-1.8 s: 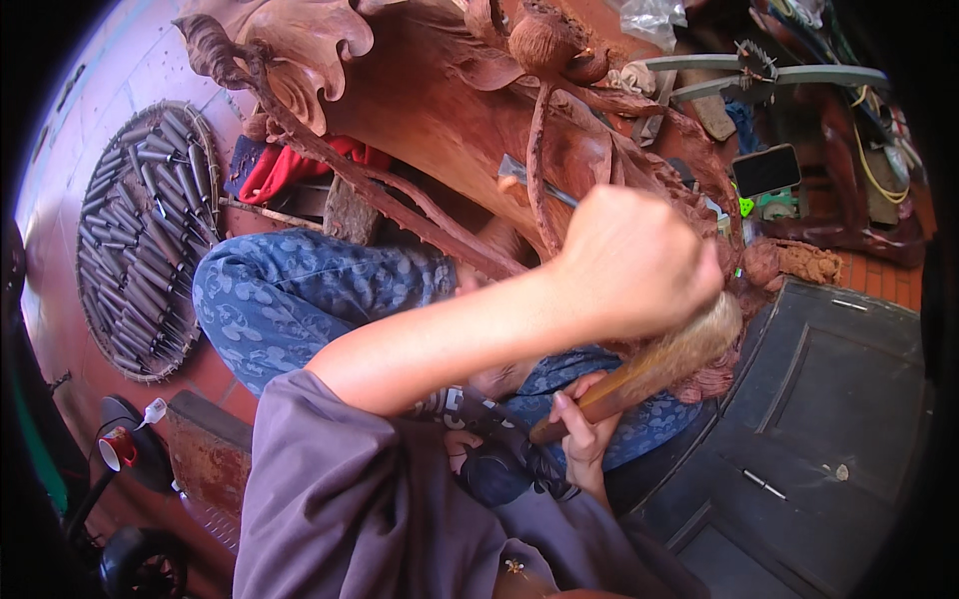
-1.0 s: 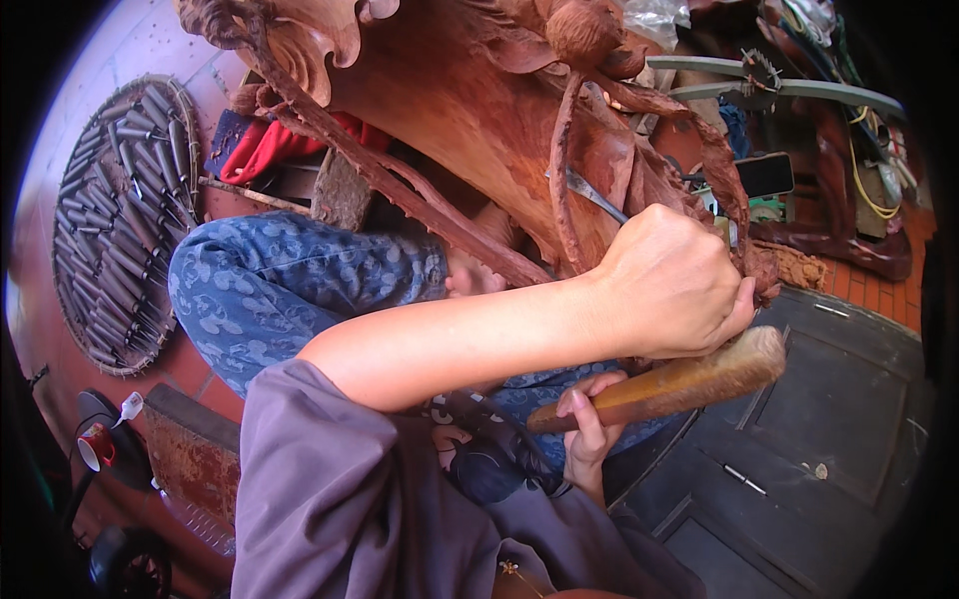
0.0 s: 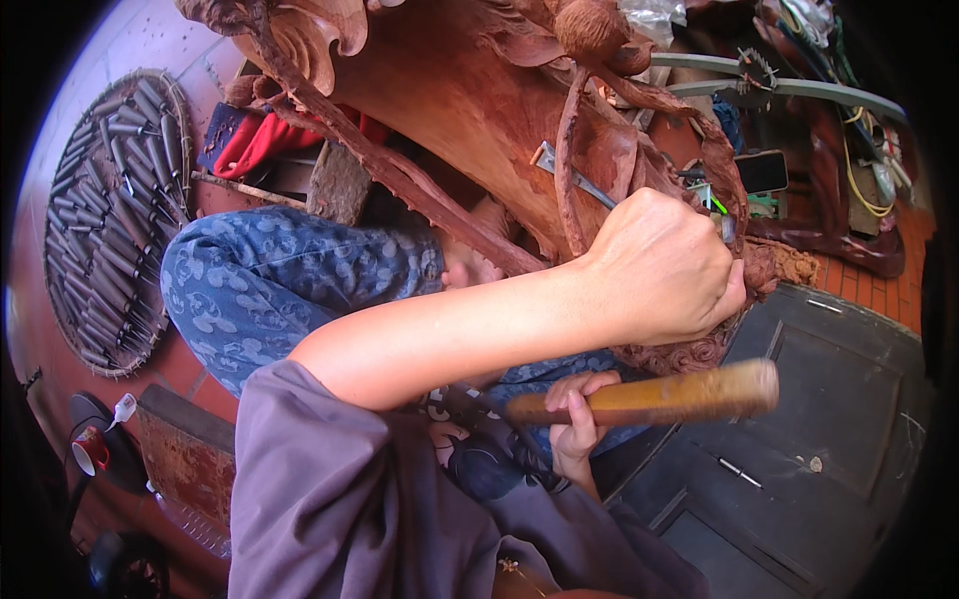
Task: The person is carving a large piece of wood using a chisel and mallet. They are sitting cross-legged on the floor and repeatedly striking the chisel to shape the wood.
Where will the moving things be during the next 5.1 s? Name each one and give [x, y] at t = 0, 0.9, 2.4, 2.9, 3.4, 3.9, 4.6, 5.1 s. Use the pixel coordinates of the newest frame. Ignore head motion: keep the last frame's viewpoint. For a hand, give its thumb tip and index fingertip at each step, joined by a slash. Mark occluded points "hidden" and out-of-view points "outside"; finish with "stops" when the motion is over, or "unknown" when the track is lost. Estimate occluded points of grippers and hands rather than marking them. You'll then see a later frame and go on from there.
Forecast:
flat steel chisel: [596, 193] [566, 181] [567, 186] [559, 181] [550, 178] [638, 213] [637, 196] [629, 190]
wooden mallet: [647, 401] [643, 384] [634, 377] [625, 361] [631, 368] [670, 385] [695, 400] [681, 405]
left hand: [735, 276]/[677, 277] [711, 246]/[655, 257] [707, 261]/[656, 270] [705, 248]/[657, 260] [708, 240]/[658, 256] [774, 312]/[727, 306] [776, 254]/[727, 279] [761, 253]/[717, 272]
right hand: [568, 390]/[585, 386] [556, 390]/[573, 384] [546, 389]/[568, 383] [545, 389]/[565, 389] [545, 394]/[566, 386] [583, 397]/[604, 388] [602, 411]/[628, 402] [586, 409]/[611, 402]

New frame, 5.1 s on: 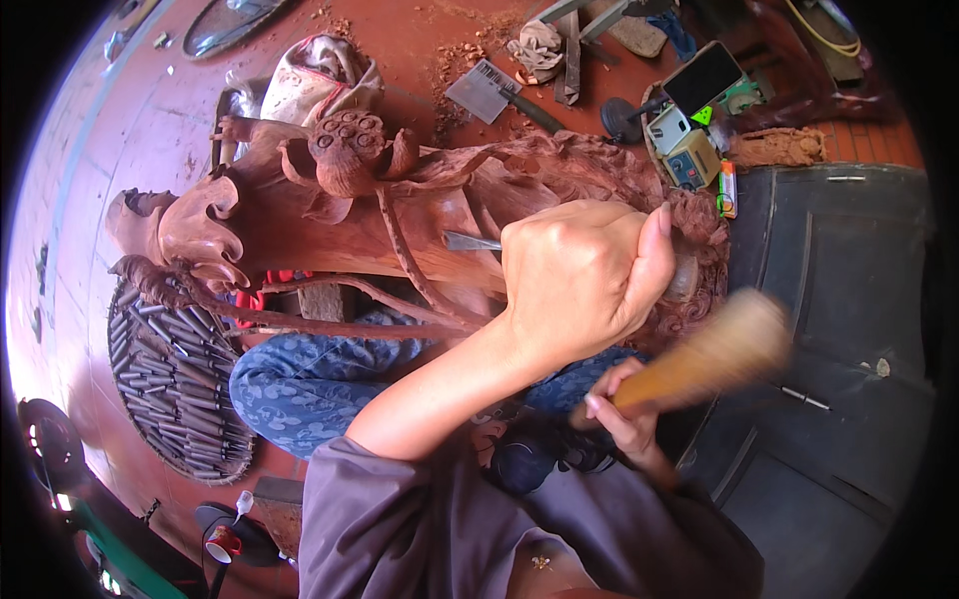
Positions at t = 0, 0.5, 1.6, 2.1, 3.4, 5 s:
flat steel chisel: [485, 244] [478, 247] [453, 255] [503, 271] [479, 264] [462, 260]
wooden mallet: [688, 370] [676, 378] [635, 346] [654, 363] [659, 388] [630, 352]
left hand: [664, 225]/[622, 265] [651, 230]/[613, 268] [615, 228]/[579, 260] [672, 282]/[634, 304] [642, 263]/[605, 291] [618, 278]/[576, 296]
right hand: [591, 401]/[613, 388] [581, 391]/[600, 383] [566, 387]/[582, 395] [568, 400]/[589, 389] [562, 389]/[582, 386] [561, 390]/[577, 381]

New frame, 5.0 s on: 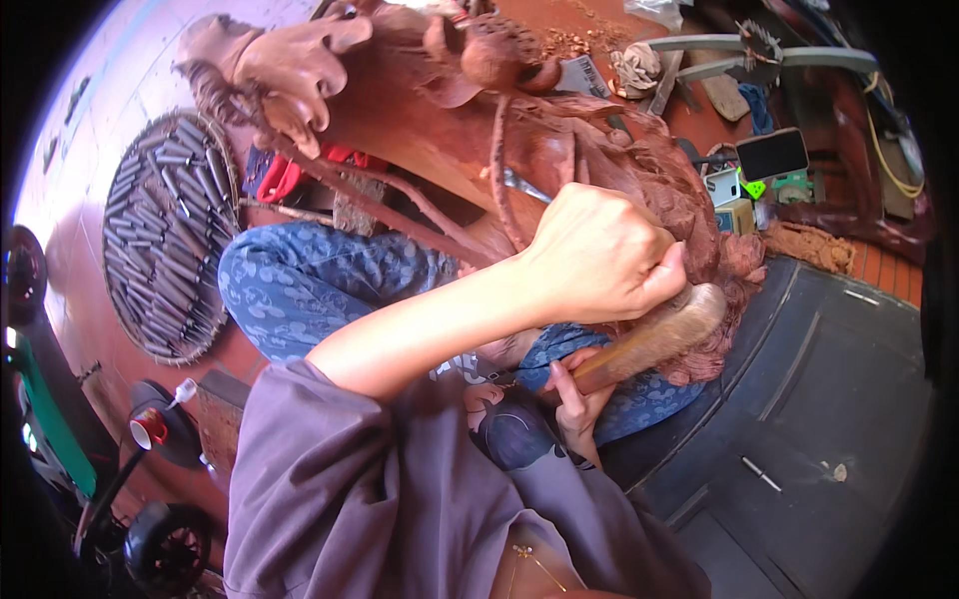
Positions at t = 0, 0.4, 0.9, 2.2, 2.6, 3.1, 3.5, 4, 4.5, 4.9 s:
flat steel chisel: [533, 192] [539, 186] [528, 186] [556, 198] [555, 192] [550, 185] [562, 184] [592, 198] [578, 194] [565, 196]
wooden mallet: [637, 350] [640, 383] [639, 370] [652, 357] [652, 359] [653, 349] [658, 362] [665, 393] [659, 382] [658, 382]
left hand: [670, 258]/[626, 263] [669, 255]/[628, 261] [660, 249]/[617, 253] [697, 265]/[649, 272] [693, 253]/[645, 260] [698, 246]/[644, 256] [699, 240]/[643, 250] [718, 275]/[672, 275] [709, 269]/[659, 271] [696, 257]/[650, 265]
right hand: [561, 367]/[578, 363] [562, 364]/[581, 361] [561, 362]/[581, 362] [568, 361]/[587, 359] [570, 362]/[590, 360] [580, 364]/[595, 358] [583, 365]/[596, 361] [593, 381]/[609, 372] [592, 373]/[607, 369] [579, 371]/[596, 366]

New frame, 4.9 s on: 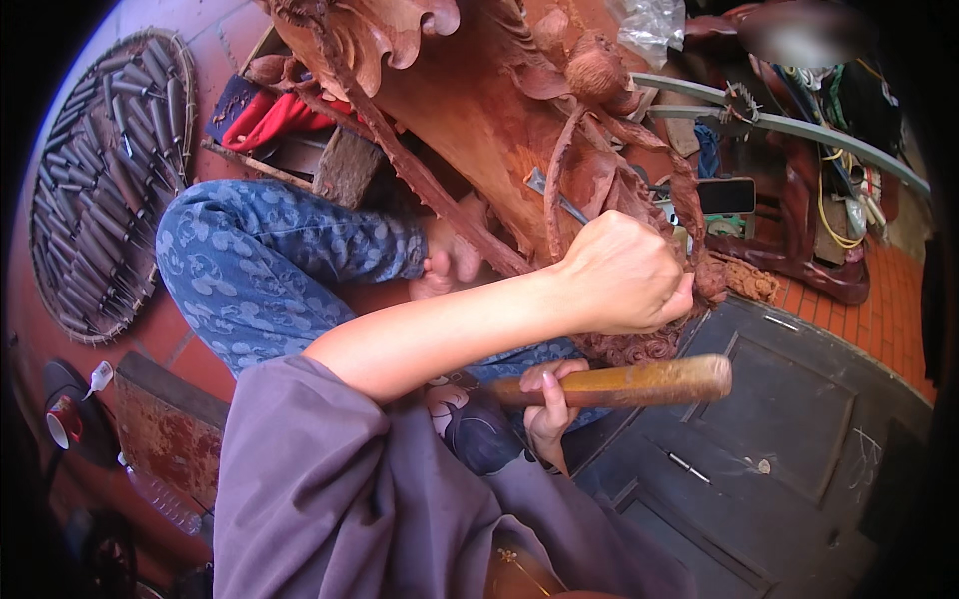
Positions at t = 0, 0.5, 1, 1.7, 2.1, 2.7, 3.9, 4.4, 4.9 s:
flat steel chisel: [571, 210] [558, 207] [563, 203] [563, 204] [558, 200] [548, 193] [553, 197] [543, 187] [622, 221]
wooden mallet: [614, 386] [607, 374] [616, 371] [619, 368] [614, 382] [604, 350] [607, 357] [590, 342] [656, 383]
left hand: [683, 283]/[639, 284] [668, 275]/[626, 277] [679, 283]/[632, 282] [675, 279]/[635, 281] [671, 273]/[629, 275] [666, 268]/[625, 268] [671, 270]/[635, 277] [662, 246]/[621, 255] [734, 306]/[698, 303]
right hand: [539, 374]/[555, 370] [532, 370]/[547, 367] [538, 372]/[554, 369] [539, 368]/[555, 363] [538, 366]/[551, 364] [524, 364]/[540, 362] [529, 369]/[548, 368] [520, 367]/[537, 369] [571, 384]/[591, 375]

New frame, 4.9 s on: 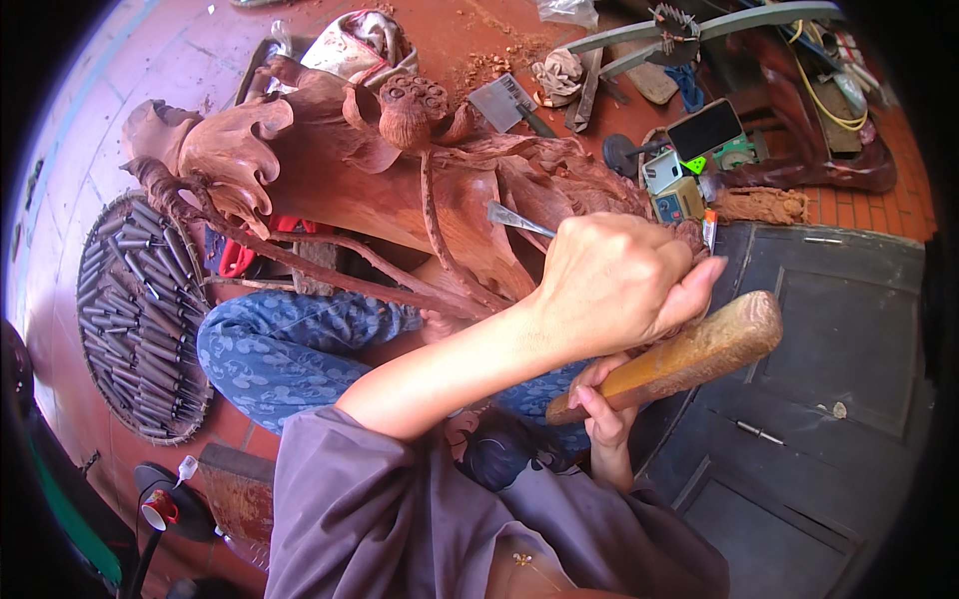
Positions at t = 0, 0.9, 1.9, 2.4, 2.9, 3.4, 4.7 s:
flat steel chisel: [532, 228] [511, 212] [516, 216] [500, 214] [493, 213] [491, 215] [471, 215]
wooden mallet: [668, 365] [696, 354] [701, 366] [660, 334] [641, 340] [628, 343] [591, 334]
left hand: [698, 267]/[654, 279] [677, 195]/[635, 238] [679, 220]/[636, 255] [662, 202]/[619, 246] [654, 203]/[611, 243] [647, 206]/[600, 244] [617, 211]/[578, 241]
right hand: [575, 390]/[596, 375] [599, 381]/[624, 372] [610, 394]/[630, 375] [587, 387]/[609, 373] [571, 392]/[592, 381] [560, 389]/[579, 379] [538, 384]/[554, 379]

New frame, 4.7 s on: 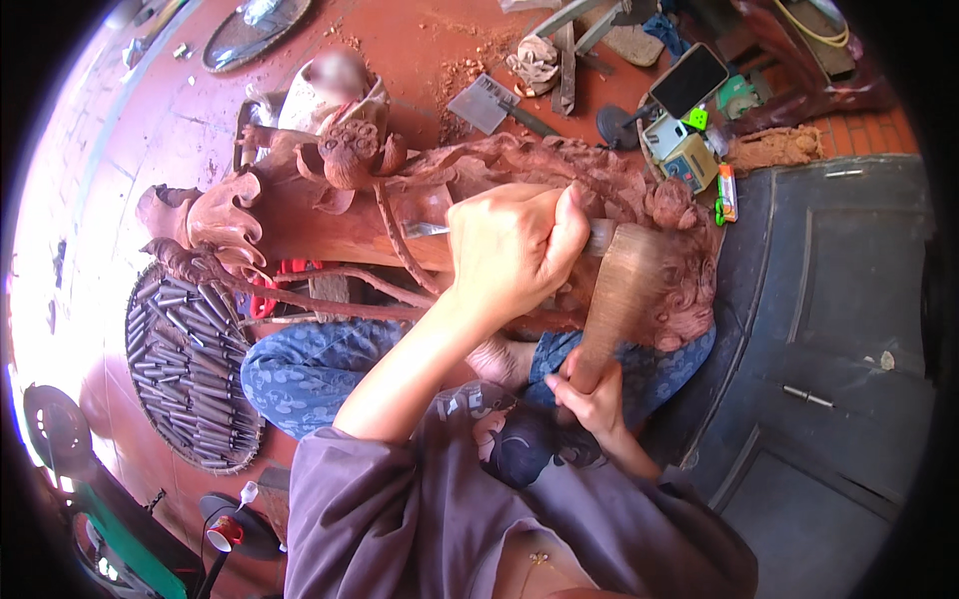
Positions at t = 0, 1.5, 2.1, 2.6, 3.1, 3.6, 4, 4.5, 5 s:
flat steel chisel: [436, 229] [477, 236] [463, 236] [456, 237] [450, 236] [448, 235] [455, 231] [451, 231] [445, 232]
wooden mallet: [607, 319] [687, 375] [644, 343] [637, 338] [614, 328] [616, 327] [634, 367] [634, 361] [629, 357]
left hand: [579, 193]/[550, 231] [628, 228]/[596, 263] [615, 222]/[579, 258] [605, 224]/[572, 256] [599, 226]/[566, 254] [594, 235]/[559, 257] [595, 235]/[552, 260] [584, 235]/[545, 257] [570, 232]/[536, 252]
right hand: [558, 376]/[575, 370] [583, 393]/[606, 380] [565, 382]/[584, 379] [561, 378]/[579, 373] [553, 373]/[572, 367] stops

